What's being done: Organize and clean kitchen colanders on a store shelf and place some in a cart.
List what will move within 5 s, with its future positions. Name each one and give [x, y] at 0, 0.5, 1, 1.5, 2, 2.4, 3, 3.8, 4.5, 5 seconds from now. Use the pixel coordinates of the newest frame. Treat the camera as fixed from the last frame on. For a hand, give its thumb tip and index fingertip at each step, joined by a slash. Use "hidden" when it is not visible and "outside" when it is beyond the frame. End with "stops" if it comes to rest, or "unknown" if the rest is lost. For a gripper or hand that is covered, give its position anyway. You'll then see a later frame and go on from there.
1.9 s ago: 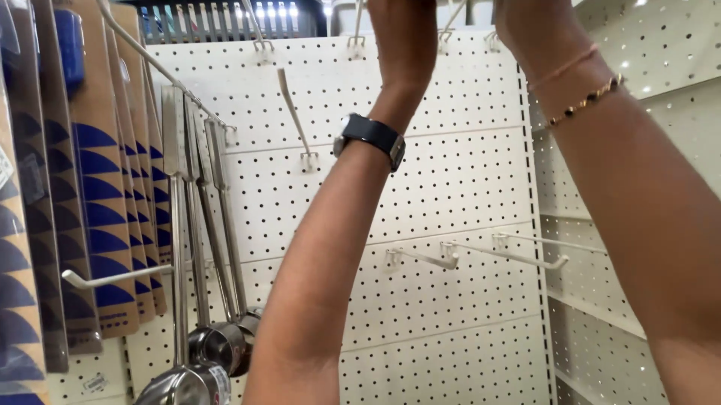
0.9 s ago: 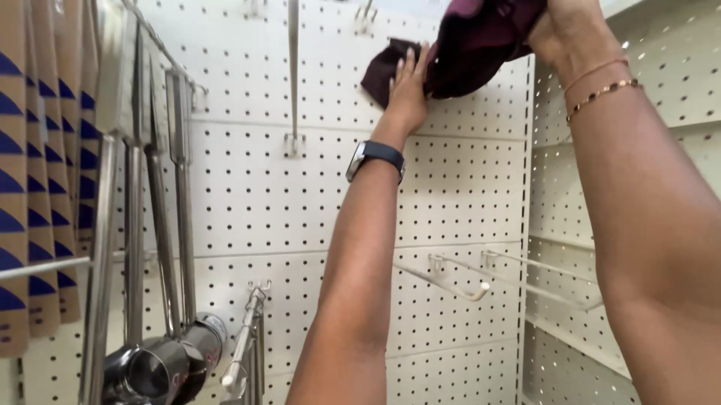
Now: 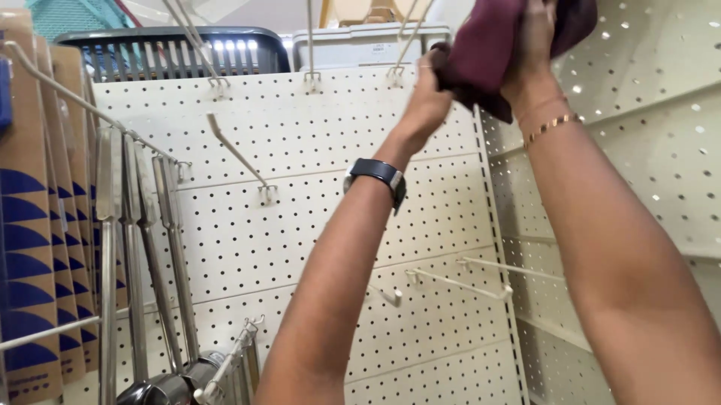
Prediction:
maroon cleaning cloth: [498, 54] [442, 104] [462, 100] [493, 75] [433, 181] [463, 215] [308, 369] outside outside hidden
left hand: [449, 94]/[437, 52] [429, 179]/[413, 132] [425, 194]/[411, 126] [450, 172]/[416, 100] [386, 192]/[392, 180] [388, 202]/[391, 201] [383, 390]/[382, 357] outside/[523, 396] outside unknown
right hand: outside [424, 69]/[447, 40] [475, 42]/[493, 33] [523, 55]/[540, 38] [426, 194]/[421, 167] [477, 237]/[476, 231] [400, 361]/[410, 327] outside/[569, 389] outside/[371, 398] outside

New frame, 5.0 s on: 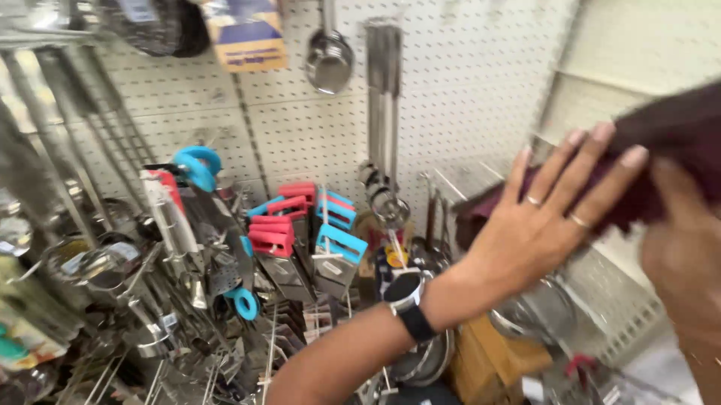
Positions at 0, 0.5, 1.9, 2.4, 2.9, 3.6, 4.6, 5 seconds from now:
maroon cleaning cloth: [636, 163] outside hidden outside outside outside outside outside
left hand: [556, 205]/[622, 160] outside outside outside outside outside outside outside

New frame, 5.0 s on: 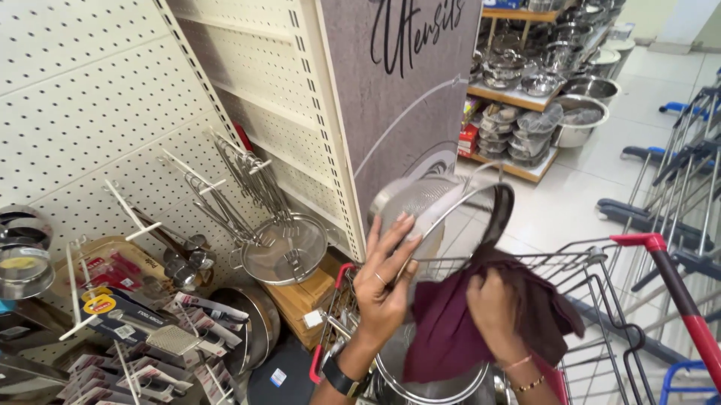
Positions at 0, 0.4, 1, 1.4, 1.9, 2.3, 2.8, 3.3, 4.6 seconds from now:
maroon cleaning cloth: [484, 315] [434, 350] [462, 322] [482, 284] [465, 292] [435, 317] [513, 323] [563, 274] [484, 272]
steel mesh colander with foot ring: [439, 231] [454, 237] [463, 237] [443, 281] [425, 277] [418, 241] [437, 292] [447, 309] [430, 316]
left hand: [417, 260]/[419, 234] [413, 264]/[420, 243] [407, 264]/[409, 237] [401, 262]/[403, 236] [400, 260]/[395, 235] [383, 267]/[408, 235] [384, 241]/[365, 209] [419, 254]/[415, 262] [404, 265]/[404, 271]
right hand: [479, 274]/[484, 276] [423, 331]/[423, 327] [436, 318]/[429, 303] [439, 270]/[441, 257] [479, 278]/[465, 247] [406, 287]/[417, 251] [507, 295]/[507, 272] [539, 282]/[552, 255] [475, 268]/[475, 238]

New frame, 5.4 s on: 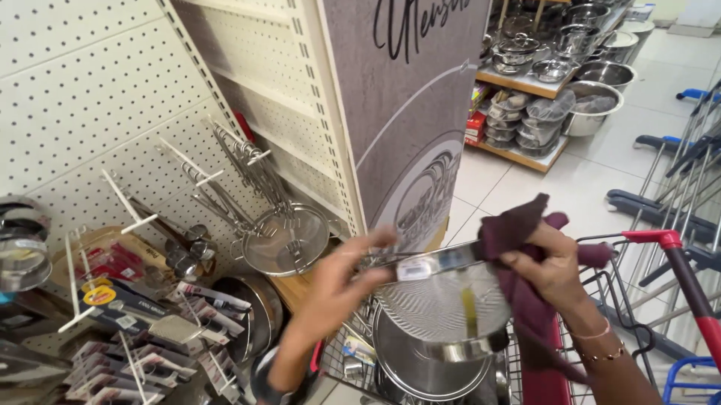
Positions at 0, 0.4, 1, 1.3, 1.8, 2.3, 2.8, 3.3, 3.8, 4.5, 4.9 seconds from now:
maroon cleaning cloth: [530, 270] [480, 261] [522, 268] [508, 250] [476, 267] [467, 276] [469, 288] [481, 266] [502, 250] [470, 279] [526, 268]
steel mesh colander with foot ring: [443, 299] [425, 316] [438, 282] [445, 284] [428, 283] [413, 273] [416, 304] [415, 304] [423, 313] [427, 322] [445, 317]
left hand: [385, 267]/[388, 232] [410, 244]/[407, 264] [366, 253]/[372, 273] [407, 249]/[412, 253] [398, 251]/[403, 254] [389, 262]/[390, 263] [398, 272]/[395, 271] [384, 267]/[382, 270] [364, 265]/[373, 272] [414, 296]/[411, 274] [375, 286]/[380, 280]
right hand: [511, 249]/[508, 232] [444, 286]/[450, 252] [526, 222]/[516, 212] [509, 217]/[507, 197] [443, 294]/[448, 255] [471, 254]/[471, 234] [475, 263]/[462, 243] [472, 255]/[470, 235] [492, 265]/[497, 239] [457, 293]/[453, 279] [513, 247]/[492, 245]

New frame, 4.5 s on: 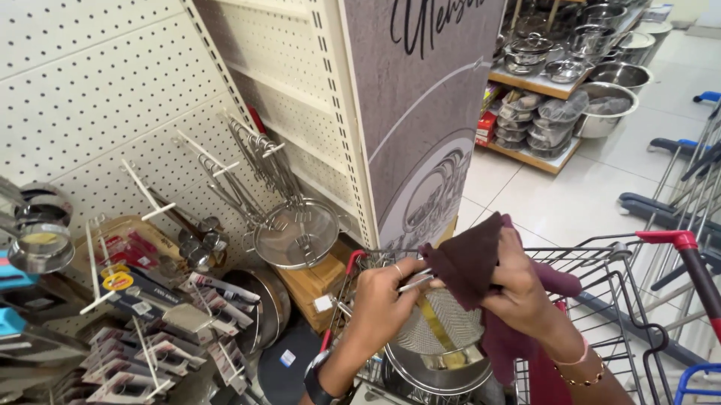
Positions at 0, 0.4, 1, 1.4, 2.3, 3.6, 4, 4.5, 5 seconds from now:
maroon cleaning cloth: [487, 276] [543, 266] [516, 261] [506, 261] [563, 289] [483, 292] [507, 287] [497, 273] [540, 268]
steel mesh colander with foot ring: [443, 318] [459, 314] [442, 311] [447, 317] [434, 291] [443, 312] [442, 317] [439, 325] [443, 304]
left hand: [429, 292]/[426, 270] [390, 282]/[394, 275] [440, 293]/[432, 281] [414, 285]/[419, 290] [402, 263]/[407, 278] [410, 289]/[422, 297] [409, 288]/[412, 301] [391, 291]/[393, 309] [330, 282]/[353, 283]
right hand: [473, 290]/[469, 275] [529, 244]/[508, 242] [471, 292]/[471, 272] [497, 255]/[497, 237] [609, 270]/[599, 244] [458, 293]/[479, 257] [485, 274]/[493, 245] [472, 288]/[468, 248] [531, 271]/[513, 268]

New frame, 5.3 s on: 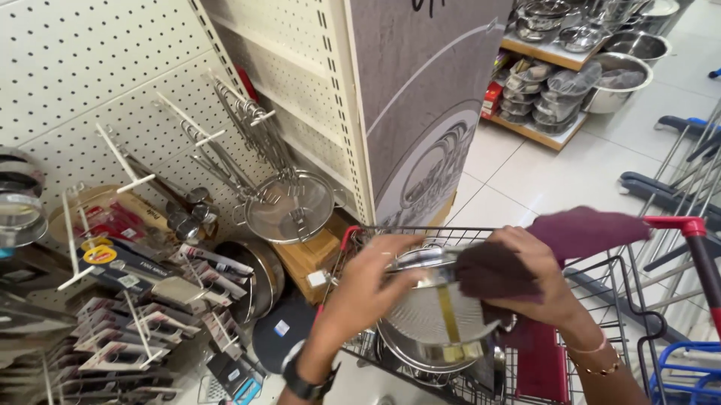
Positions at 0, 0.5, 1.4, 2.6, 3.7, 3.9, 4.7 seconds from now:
maroon cleaning cloth: [518, 264] [528, 251] [519, 267] [478, 285] [533, 222] [531, 237] [498, 306]
steel mesh colander with foot ring: [439, 306] [448, 311] [448, 313] [442, 324] [437, 287] [440, 288] [412, 241]
left hand: [411, 262]/[412, 244] [395, 271]/[400, 289] [410, 281]/[414, 273] [419, 264]/[421, 273] [327, 265]/[346, 270] [332, 259]/[348, 267] [360, 255]/[364, 195]
right hand: [478, 298]/[474, 264] [498, 267]/[508, 212] [501, 276]/[502, 234] [454, 299]/[468, 250] [546, 239]/[498, 222] [558, 237]/[499, 222] [493, 300]/[510, 246]

